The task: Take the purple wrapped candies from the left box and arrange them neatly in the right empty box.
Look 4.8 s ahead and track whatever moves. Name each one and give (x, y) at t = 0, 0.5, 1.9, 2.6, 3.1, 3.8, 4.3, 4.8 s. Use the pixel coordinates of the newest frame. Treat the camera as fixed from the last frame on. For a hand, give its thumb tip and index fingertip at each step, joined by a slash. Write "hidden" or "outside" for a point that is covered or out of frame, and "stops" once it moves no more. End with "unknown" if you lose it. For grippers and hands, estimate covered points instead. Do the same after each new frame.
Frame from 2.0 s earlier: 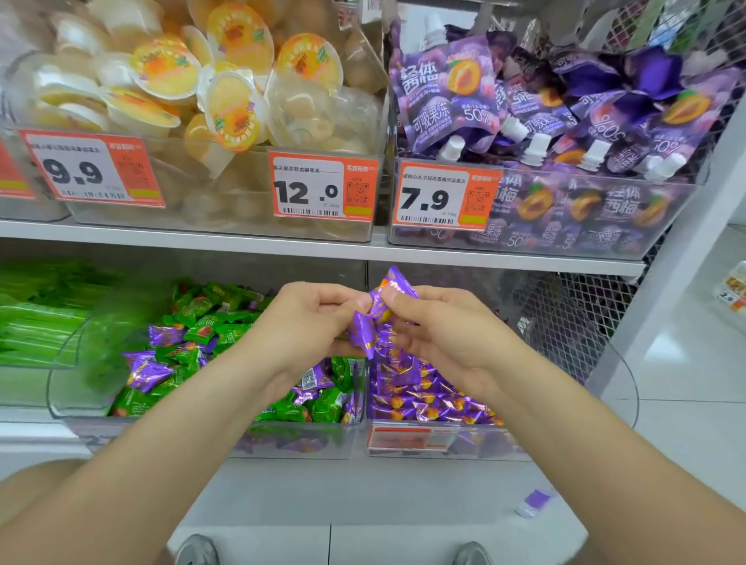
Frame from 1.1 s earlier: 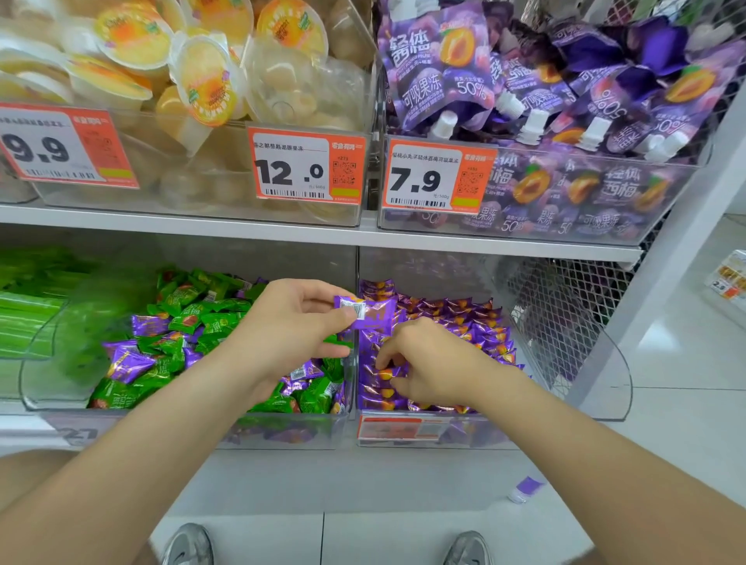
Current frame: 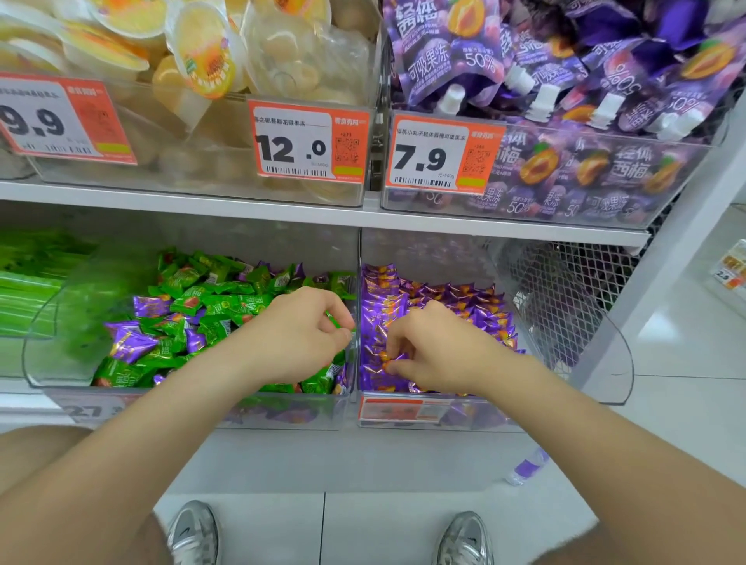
purple wrapped candy: hidden hidden (341, 303) (385, 378) (382, 381) (382, 381) hidden hidden
purple wrapped candy: hidden hidden hidden (310, 346) (308, 342) (389, 326) (391, 375) (381, 379)
left hand: (350, 327)/(354, 328) (333, 328)/(332, 342) (337, 303)/(329, 296) (279, 357)/(293, 364) (302, 327)/(287, 332) (356, 298)/(353, 316) (362, 325)/(362, 337) (364, 326)/(367, 338)
right hand: (384, 365)/(391, 357) (392, 362)/(397, 368) (360, 315)/(356, 300) (388, 384)/(387, 368) (397, 301)/(396, 319) (417, 334)/(408, 321) (411, 381)/(404, 371) (395, 382)/(392, 377)

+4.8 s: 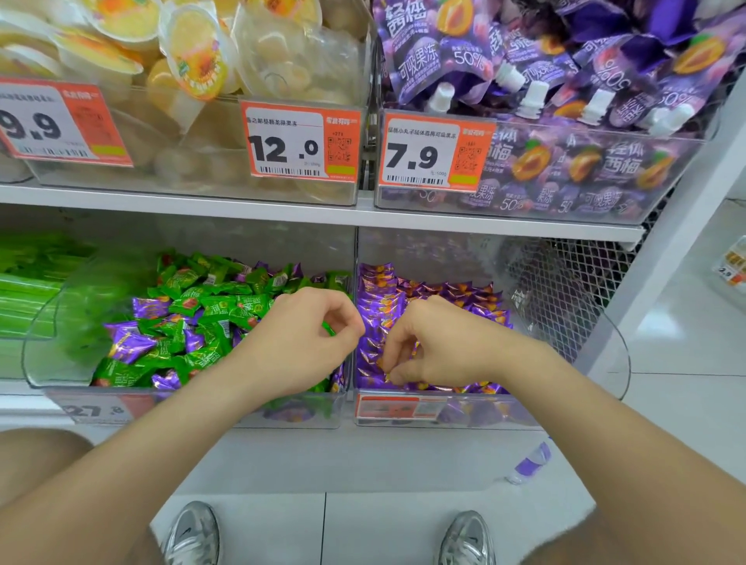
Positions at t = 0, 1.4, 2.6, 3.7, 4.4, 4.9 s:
purple wrapped candy: hidden hidden (250, 339) (237, 335) (349, 292) (422, 272)
purple wrapped candy: hidden hidden hidden hidden (278, 287) (352, 272)
purple wrapped candy: hidden hidden hidden hidden (246, 300) (330, 271)
left hand: (360, 324)/(362, 336) (181, 380)/(184, 312) (206, 356)/(212, 324) (201, 387)/(199, 341) (281, 309)/(264, 275) (353, 274)/(341, 257)
right hand: (391, 379)/(389, 375) (224, 379)/(219, 321) (255, 305)/(276, 293) (264, 328)/(252, 319) (336, 285)/(340, 275) (422, 268)/(431, 264)

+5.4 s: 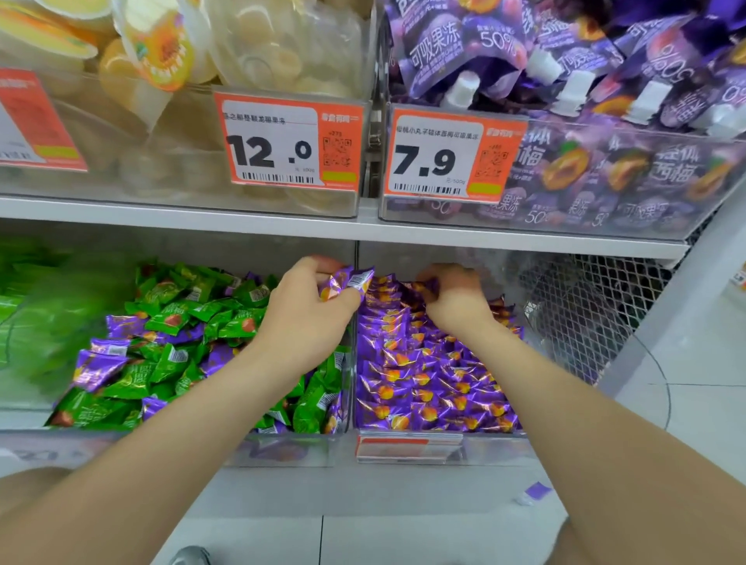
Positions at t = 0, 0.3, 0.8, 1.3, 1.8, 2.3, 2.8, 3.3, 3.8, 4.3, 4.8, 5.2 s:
purple wrapped candy: (359, 282) (367, 286) (398, 290) (404, 285) (445, 285) (424, 290) (418, 295) hidden hidden hidden hidden hidden
purple wrapped candy: (336, 283) (339, 287) (360, 301) (360, 285) (348, 294) (355, 294) (353, 297) (381, 307) (451, 300) (429, 303) (418, 310) hidden
left hand: (357, 283)/(344, 264) (364, 289)/(347, 267) (390, 314)/(379, 274) (386, 290)/(380, 271) (369, 298)/(361, 279) (372, 295)/(367, 277) (375, 303)/(362, 276) (406, 334)/(387, 296) (369, 312)/(371, 288) (368, 313)/(374, 312) (363, 299)/(367, 303) (227, 369)/(242, 367)
right hand: (429, 292)/(420, 283) (439, 289)/(425, 270) (395, 309)/(388, 294) (400, 300)/(388, 301) (446, 288)/(453, 277) (427, 293)/(432, 281) (420, 307)/(413, 282) (397, 292)/(376, 295) (446, 301)/(445, 291) (438, 299)/(425, 293) (436, 298)/(427, 288) (316, 338)/(292, 346)

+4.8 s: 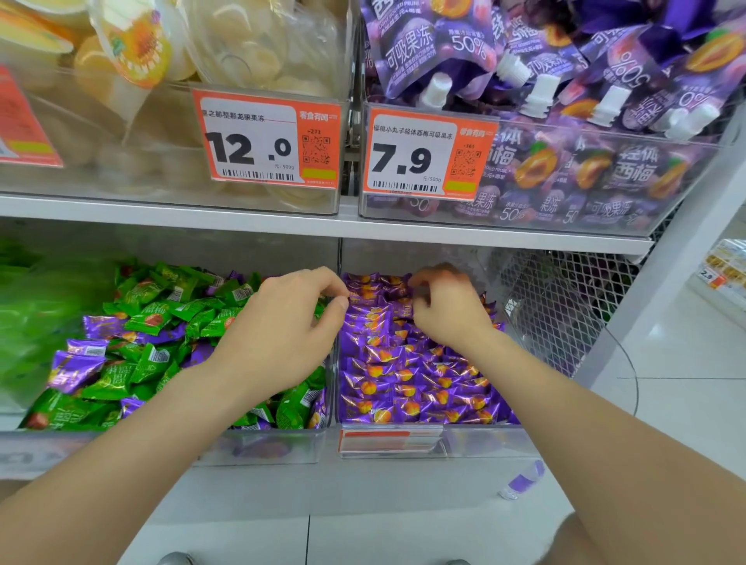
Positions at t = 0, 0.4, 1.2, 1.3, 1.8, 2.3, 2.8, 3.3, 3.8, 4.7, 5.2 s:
purple wrapped candy: hidden hidden (225, 371) (225, 355) (233, 311) (357, 292) (416, 313) (409, 314) hidden hidden hidden
purple wrapped candy: hidden hidden hidden hidden (211, 370) (301, 294) (357, 276) (365, 283) (362, 316) (422, 310) (409, 322)
purple wrapped candy: hidden hidden hidden hidden hidden (269, 329) (317, 296) (311, 298) (326, 301) (339, 305) (342, 307)
left hand: (345, 296)/(349, 300) (209, 367)/(224, 365) (185, 429)/(171, 396) (174, 427)/(170, 398) (184, 388)/(198, 371) (272, 308)/(283, 308) (328, 276)/(339, 279) (334, 280)/(349, 280) (355, 286)/(357, 292) (344, 310)/(362, 291) (345, 312)/(365, 296)
right hand: (419, 295)/(410, 286) (299, 334)/(274, 342) (231, 384)/(230, 353) (242, 363)/(213, 336) (223, 319)/(218, 295) (364, 292)/(354, 283) (418, 318)/(416, 308) (402, 316)/(407, 300) (364, 338)/(364, 297) (420, 305)/(430, 298) (422, 319)/(408, 313)

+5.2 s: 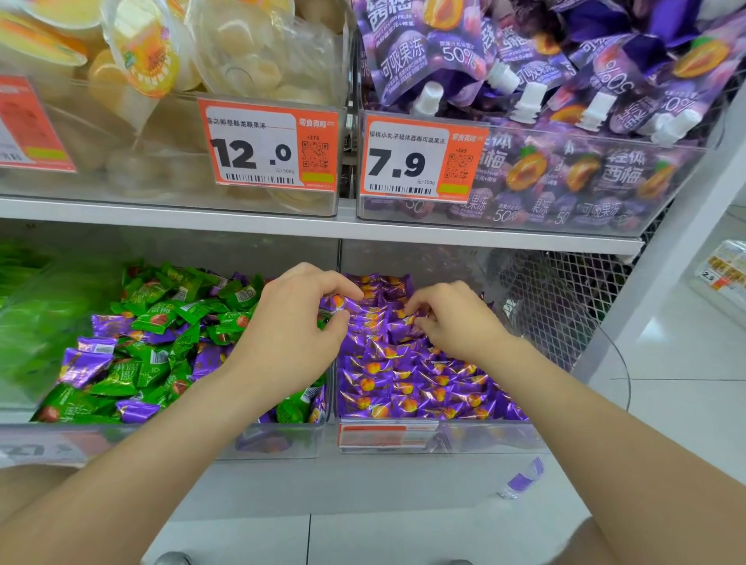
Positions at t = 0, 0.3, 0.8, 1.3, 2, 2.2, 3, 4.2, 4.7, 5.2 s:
purple wrapped candy: (340, 305) (341, 306) (339, 304) (362, 303) (419, 334) (411, 334) hidden hidden hidden hidden
purple wrapped candy: hidden hidden hidden hidden hidden hidden hidden hidden (147, 322) (105, 337)
left hand: (344, 310)/(363, 295) (345, 311)/(366, 295) (340, 312)/(364, 288) (374, 307)/(373, 293) (349, 315)/(364, 295) (352, 318)/(368, 310) (205, 348)/(168, 325) (146, 347)/(160, 306) (121, 338)/(152, 318) (80, 345)/(80, 333)
right hand: (420, 319)/(406, 312) (422, 319)/(414, 308) (390, 354)/(383, 353) (393, 290)/(383, 290) (426, 340)/(421, 330) (412, 338)/(412, 328) (276, 337)/(267, 343) (191, 318)/(192, 300) (173, 360)/(182, 346) (218, 317)/(210, 318)

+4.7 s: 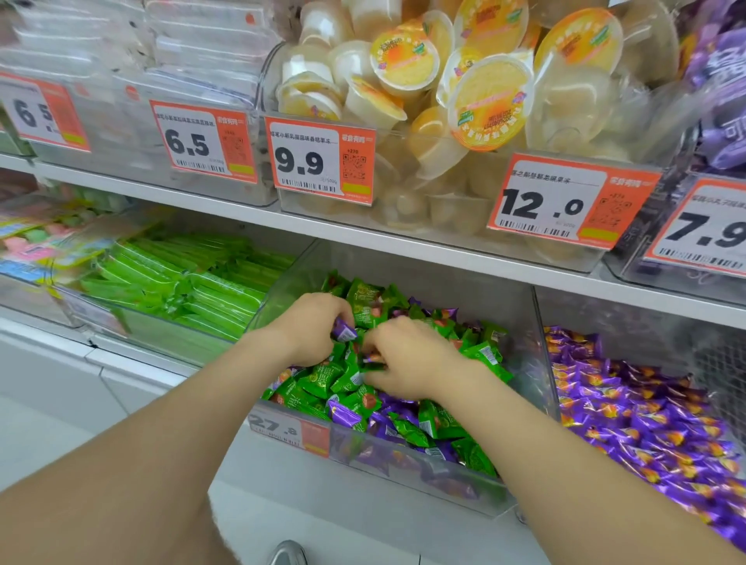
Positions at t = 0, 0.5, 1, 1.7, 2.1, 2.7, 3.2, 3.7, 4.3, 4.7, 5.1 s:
purple wrapped candy: hidden (400, 351) (400, 374) (509, 325) (647, 353) (616, 416) (613, 424) hidden hidden hidden hidden
purple wrapped candy: hidden hidden hidden (466, 330) (600, 370) (620, 370) (623, 377) (651, 381) (621, 445) hidden hidden
purple wrapped candy: (344, 331) (324, 340) (339, 364) (429, 330) (542, 360) (568, 367) (569, 372) (580, 375) (606, 389) (642, 421) (666, 423)
purple wrapped candy: hidden hidden hidden hidden (530, 318) (549, 327) (553, 329) (571, 333) (570, 397) (588, 408) (616, 406)
left hand: (324, 341)/(348, 328) (307, 343)/(306, 332) (329, 387)/(326, 365) (459, 341)/(463, 327) (583, 378)/(597, 356) (622, 387)/(614, 359) (624, 394)/(615, 364) (628, 384)/(637, 348) (630, 432)/(635, 363) (658, 465)/(645, 405) (660, 469)/(648, 393)
right hand: (368, 373)/(373, 361) (410, 342)/(399, 340) (419, 386)/(419, 377) (498, 330)/(503, 319) (636, 376)/(636, 358) (605, 437)/(614, 408) (622, 431)/(613, 408) (668, 395)/(671, 389) (626, 448)/(636, 428) (682, 379)/(654, 391) (684, 443)/(655, 405)

